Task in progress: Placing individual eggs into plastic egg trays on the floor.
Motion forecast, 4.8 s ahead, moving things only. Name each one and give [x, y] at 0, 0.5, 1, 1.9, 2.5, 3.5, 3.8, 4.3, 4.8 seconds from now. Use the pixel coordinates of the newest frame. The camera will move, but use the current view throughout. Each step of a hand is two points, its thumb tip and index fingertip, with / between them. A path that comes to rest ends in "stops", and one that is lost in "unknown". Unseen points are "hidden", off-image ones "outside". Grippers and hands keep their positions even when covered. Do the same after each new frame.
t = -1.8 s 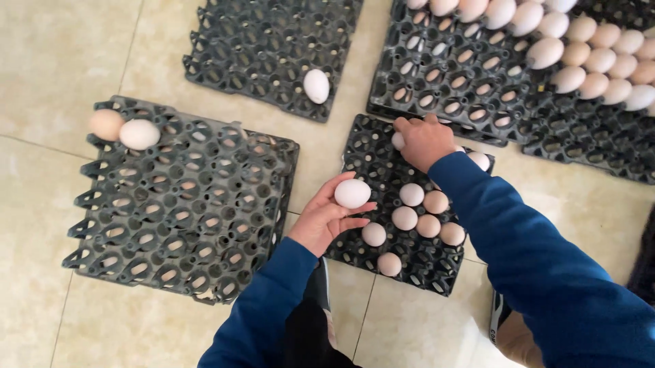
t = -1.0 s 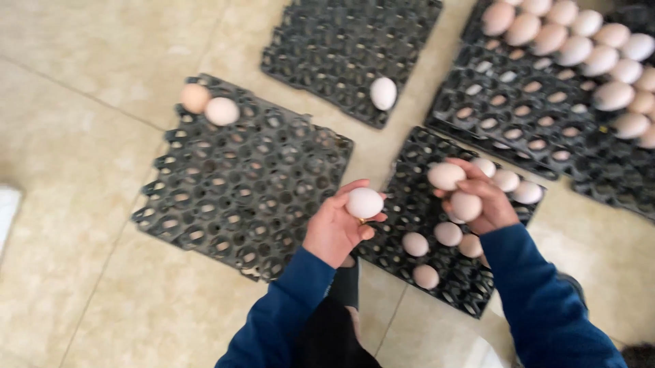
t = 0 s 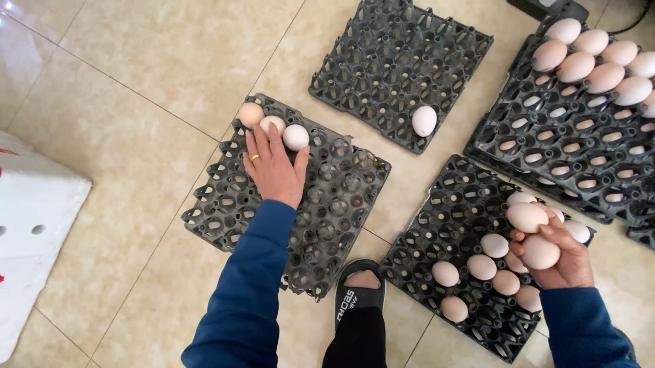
pale pink egg: [445, 273] [445, 273] [430, 251] [395, 204] [325, 149] stops
pale pink egg: [481, 267] [481, 267] [481, 267] [481, 267] [481, 267] [487, 261] [430, 225] [347, 162] [346, 161]
cream egg: [527, 217] [553, 219] [558, 226] [524, 248] [537, 239] [597, 263] [558, 253] [546, 240] [490, 267]
pinkish egg: [539, 251] [559, 254] [564, 262] hidden hidden [597, 300] [564, 288] [553, 277] [511, 303]
left hand: [306, 147]/[271, 125] [318, 149]/[289, 115] [444, 273]/[451, 268] [395, 220]/[381, 189] [330, 163]/[321, 128] [489, 273]/[477, 248] [431, 240]/[417, 212] [354, 176]/[339, 145] [480, 255]/[465, 238]
right hand: [543, 227]/[534, 205] [568, 225]/[558, 205] [565, 237]/[570, 209] [503, 265]/[506, 244] [515, 248]/[528, 232] [583, 263]/[591, 248] [553, 254]/[551, 241] [539, 243]/[541, 231] [485, 275]/[481, 249]

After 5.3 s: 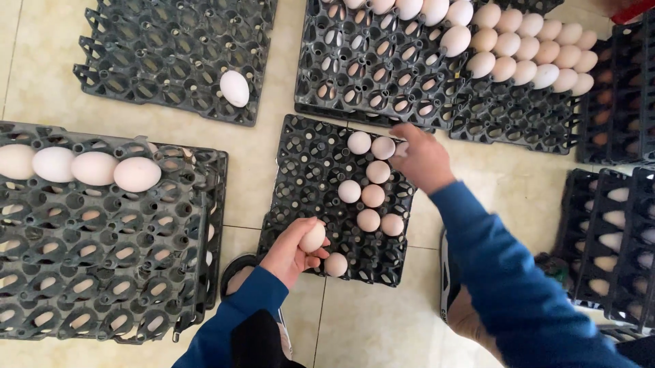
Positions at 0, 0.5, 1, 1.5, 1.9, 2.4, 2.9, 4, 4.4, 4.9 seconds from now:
cream egg: [312, 237] [303, 240] [295, 258] [289, 263] [285, 276] [296, 271] [297, 272] [270, 238] stops
pinkish egg: [397, 208] [421, 174] [296, 196] hidden hidden hidden [390, 207] [325, 242] [320, 243] [318, 239]
pale pink egg: [383, 148] [391, 149] [255, 174] [181, 176] stops
beige egg: [378, 172] [378, 172] [378, 172] [378, 172] [378, 172] [386, 169] [357, 180] [295, 239] [294, 237] [295, 233]
left hand: [313, 221]/[322, 224] [301, 224]/[312, 226] [293, 239]/[306, 245] [282, 246]/[298, 244] [291, 252]/[290, 256] [299, 250]/[305, 252] [301, 249]/[308, 250] [260, 230]/[273, 215] [258, 229]/[273, 216] [254, 227]/[269, 215]
right hand: [392, 161]/[393, 135] [401, 156]/[402, 135] [269, 184]/[257, 150] [213, 181]/[195, 148] [399, 166]/[394, 153] [390, 181]/[383, 160] [373, 190]/[360, 161] [292, 211]/[282, 221] [321, 190]/[289, 215] [324, 223]/[305, 215]

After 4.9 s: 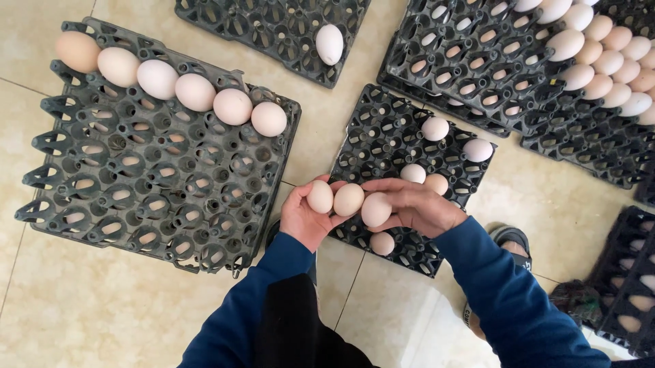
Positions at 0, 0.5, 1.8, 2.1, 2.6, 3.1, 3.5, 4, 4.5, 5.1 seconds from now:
cream egg: [319, 196] [318, 195] [328, 208] [328, 210] [329, 212] [324, 216] [323, 212] [337, 211] stops
pinkish egg: [376, 209] [303, 148] hidden [255, 148] stops
beige egg: [348, 199] [346, 197] [226, 138] stops
light brown egg: [435, 184] [435, 184] [435, 184] [435, 184] [435, 184] [435, 184] [435, 184] [448, 180] [454, 178] [467, 211]
left hand: [311, 185]/[326, 176] [308, 184]/[325, 175] [322, 196]/[333, 187] [323, 198]/[333, 190] [325, 200]/[332, 194] [320, 206]/[330, 199] [313, 200]/[327, 193] [329, 201]/[342, 191] stops
right hand: [389, 194]/[365, 184] [302, 174]/[305, 118] [233, 148]/[211, 122] [256, 161]/[253, 132] [259, 164]/[259, 131] [326, 161]/[326, 128] [448, 186]/[450, 159] [457, 185]/[452, 161] [490, 160]/[456, 163] [438, 225]/[441, 205]

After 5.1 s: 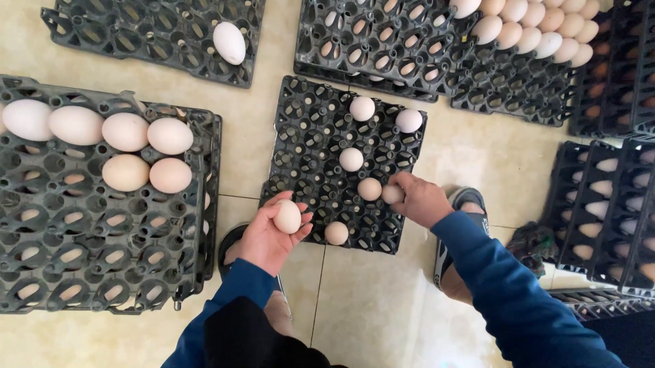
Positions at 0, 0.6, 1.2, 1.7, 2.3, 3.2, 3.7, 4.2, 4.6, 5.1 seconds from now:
cream egg: [287, 216] [300, 227] [289, 237] stops
light brown egg: [411, 188] [428, 216] [408, 164] [392, 125] [393, 144] [395, 174] [402, 186] [408, 197] [408, 190] [400, 184]
light brown egg: [369, 188] [369, 188] [369, 188] [369, 188] [369, 188] [369, 188] [369, 188] [378, 181] [382, 172] [382, 156]
pinkish beige egg: [393, 193] [408, 195] [404, 147] stops
off-white egg: [362, 107] [362, 107] [362, 107] [366, 107] [388, 115] stops
white egg: [351, 158] [351, 158] [351, 158] [351, 158] [351, 158] [366, 154] [376, 138] stops
left hand: [277, 207]/[289, 195] [299, 207]/[304, 206] [294, 211]/[294, 216] [287, 212]/[292, 214] stops
right hand: [394, 204]/[393, 185] [415, 198]/[410, 178] [405, 152]/[416, 132] [367, 110]/[370, 88] [386, 126]/[391, 102] [379, 157]/[367, 139] [376, 160]/[382, 138] [386, 187]/[379, 167] [393, 170]/[381, 155] [396, 153]/[380, 142]

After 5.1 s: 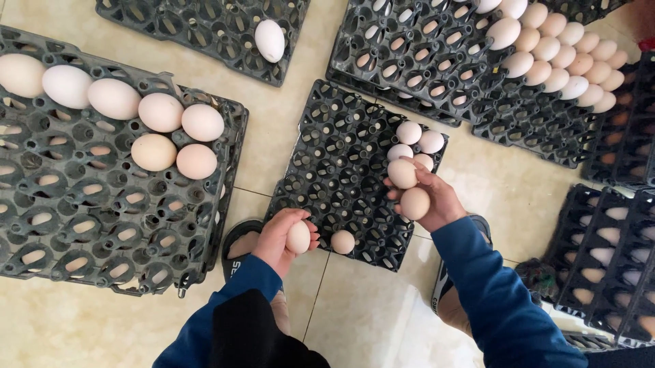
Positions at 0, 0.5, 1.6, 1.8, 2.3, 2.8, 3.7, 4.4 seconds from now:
cream egg: [298, 237] [298, 237] [295, 239] [297, 242] [300, 252] [290, 254] [300, 248] [288, 249]
light brown egg: [414, 202] [381, 193] [391, 202] [378, 203] hidden hidden [75, 121] [75, 121]
light brown egg: [402, 173] [388, 163] [375, 169] [353, 167] [143, 122] [121, 132] stops
pinkish beige egg: [343, 242] [343, 242] [343, 242] [343, 242] [343, 242] [343, 242] [343, 242] [362, 235]
left hand: [301, 213]/[306, 215] [301, 214]/[306, 216] [298, 216]/[304, 217] [301, 218]/[305, 220] [306, 225]/[304, 231] [294, 229]/[294, 236] [311, 224]/[308, 233] [289, 226]/[298, 231]
right hand: [416, 172]/[401, 158] [432, 156]/[394, 148] [383, 179]/[376, 153] [357, 185]/[358, 154] [158, 143]/[149, 102] [119, 112]/[115, 78] [314, 121]/[314, 97] [364, 243]/[363, 219]

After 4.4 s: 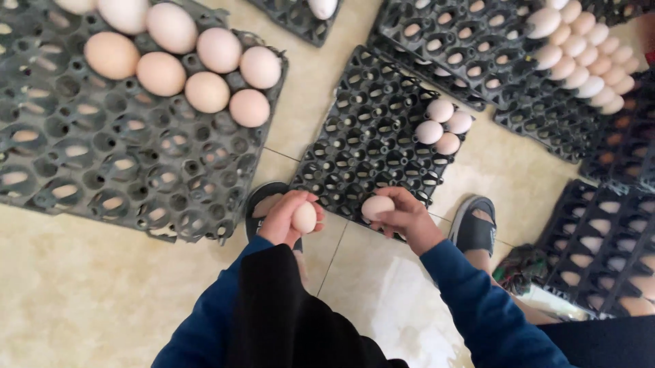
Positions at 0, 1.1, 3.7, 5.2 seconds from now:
cream egg: [304, 217] [315, 218] hidden [521, 235]
pinkish beige egg: [378, 209] [444, 168] hidden hidden
pinkish white egg: [458, 122] [458, 122] hidden outside
left hand: [307, 194]/[314, 200] [321, 198]/[327, 201] outside [535, 234]/[517, 225]
right hand: [379, 216]/[378, 194] [436, 144]/[454, 138] outside outside

